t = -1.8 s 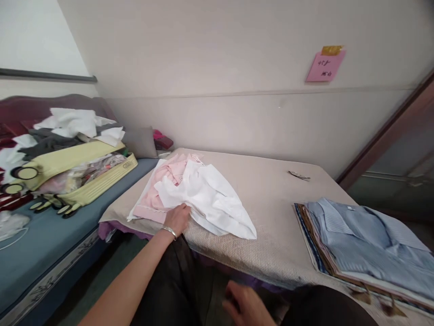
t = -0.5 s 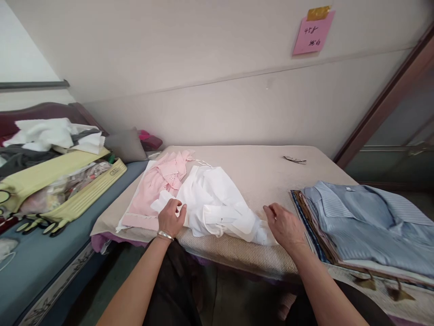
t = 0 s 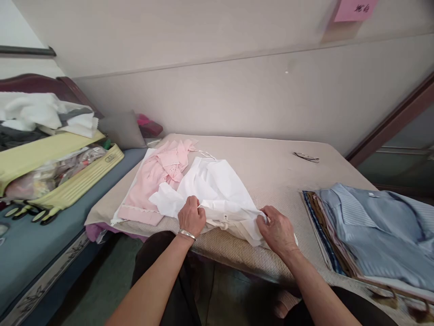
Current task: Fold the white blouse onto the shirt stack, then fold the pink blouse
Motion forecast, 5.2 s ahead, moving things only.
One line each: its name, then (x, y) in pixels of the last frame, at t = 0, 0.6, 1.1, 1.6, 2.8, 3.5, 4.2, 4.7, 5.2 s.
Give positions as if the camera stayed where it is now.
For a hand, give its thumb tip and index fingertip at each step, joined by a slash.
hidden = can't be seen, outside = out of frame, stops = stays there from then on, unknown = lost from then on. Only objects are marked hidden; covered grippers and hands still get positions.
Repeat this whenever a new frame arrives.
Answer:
white blouse: (214, 195) (204, 193) (201, 194) (203, 193) (226, 193) (219, 208) hidden hidden hidden
left hand: (197, 208)/(200, 205) (211, 215)/(214, 203) (200, 203)/(200, 200) (208, 210)/(211, 201) (199, 193)/(194, 188) (167, 211)/(169, 209) unknown
right hand: (261, 215)/(260, 218) (206, 194)/(210, 206) (213, 193)/(215, 198) unknown

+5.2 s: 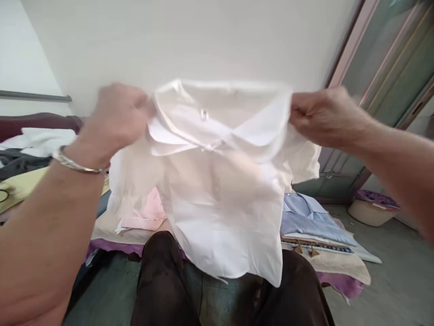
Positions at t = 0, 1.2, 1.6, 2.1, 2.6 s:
white blouse: (218, 181) (218, 197) stops
left hand: (154, 108)/(144, 122) (191, 216)/(196, 217) (190, 221)/(196, 223) (189, 223)/(195, 220) (201, 225)/(202, 221)
right hand: (290, 101)/(300, 117) (255, 221)/(253, 222) (238, 234)/(232, 227) (235, 230)/(235, 229) (227, 233)/(227, 229)

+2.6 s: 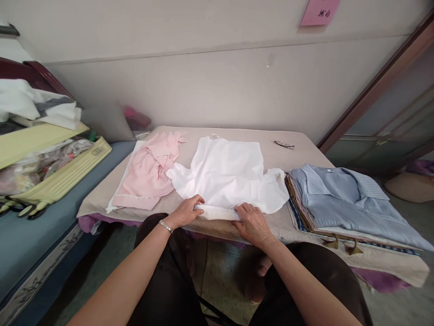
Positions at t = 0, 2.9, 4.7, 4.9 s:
white blouse: (228, 177) (225, 164) (226, 176) (225, 172)
left hand: (203, 210)/(205, 204) (188, 184)/(190, 180) (217, 206)/(218, 198) (214, 204)/(216, 193)
right hand: (237, 218)/(236, 213) (190, 150)/(195, 147) (198, 151)/(201, 150) (195, 184)/(197, 177)

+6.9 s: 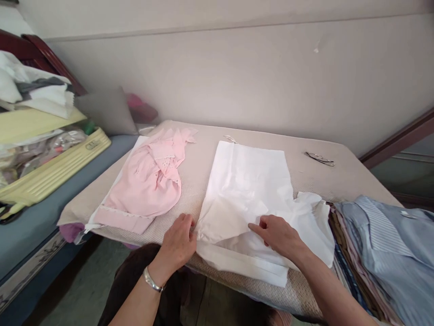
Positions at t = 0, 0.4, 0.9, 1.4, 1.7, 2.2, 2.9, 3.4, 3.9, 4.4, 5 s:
white blouse: (251, 204) (252, 201) (248, 201) (246, 201) (246, 201) (249, 202) (244, 201) (236, 197) (236, 198) (236, 195) (241, 202)
left hand: (190, 231)/(197, 226) (227, 195)/(222, 182) (250, 217)/(249, 199) (273, 264)/(279, 242) (272, 274)/(290, 255) (279, 234)/(272, 220) (254, 201)/(256, 207) (243, 210)/(246, 220) (237, 219)/(236, 224) (232, 217)/(233, 221) (248, 206)/(243, 201)
right hand: (253, 222)/(262, 231) (235, 220)/(236, 202) (270, 205)/(273, 197) (329, 216)/(328, 216) (326, 214)/(328, 213) (277, 188)/(275, 195) (280, 164)/(282, 162) (261, 157)/(262, 153) (254, 155)/(252, 154) (247, 149)/(254, 146) (279, 226)/(282, 218)

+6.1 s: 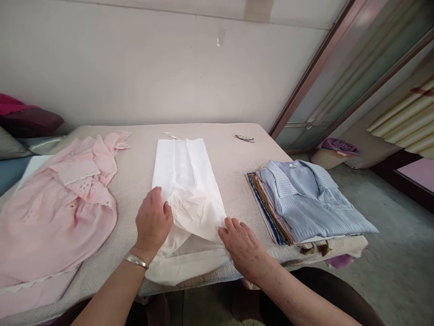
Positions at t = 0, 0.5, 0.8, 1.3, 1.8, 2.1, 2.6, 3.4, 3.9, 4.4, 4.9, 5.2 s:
left hand: (171, 203)/(169, 188) (209, 228)/(201, 201) unknown
right hand: (237, 246)/(224, 237) (225, 199)/(230, 205) (225, 199)/(222, 202) (225, 215)/(226, 208) (205, 228)/(207, 201) (209, 232)/(210, 209) (213, 249)/(211, 250) (204, 268)/(204, 257) (202, 258)/(198, 252) (208, 244)/(209, 240) (213, 240)/(216, 231) (223, 230)/(222, 233)

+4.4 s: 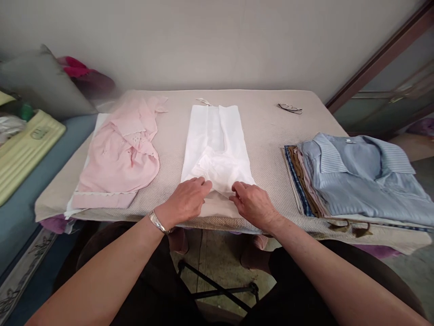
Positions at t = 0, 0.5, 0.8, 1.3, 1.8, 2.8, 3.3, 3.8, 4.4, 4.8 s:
left hand: (200, 201)/(207, 197) (216, 202)/(218, 202) (240, 213)/(233, 205) (244, 209)/(250, 206) (238, 201)/(245, 201) (238, 200)/(234, 201) (245, 211)/(245, 208) (231, 198)/(232, 201) (228, 192)/(230, 195) (231, 192)/(234, 196)
right hand: (233, 197)/(235, 195) (238, 194)/(242, 189) (249, 189)/(248, 191) (262, 203)/(270, 208) (263, 211)/(257, 205) (253, 198)/(251, 198) (254, 192)/(252, 196) (254, 186)/(258, 185) (246, 201)/(253, 195) (245, 201)/(252, 195)

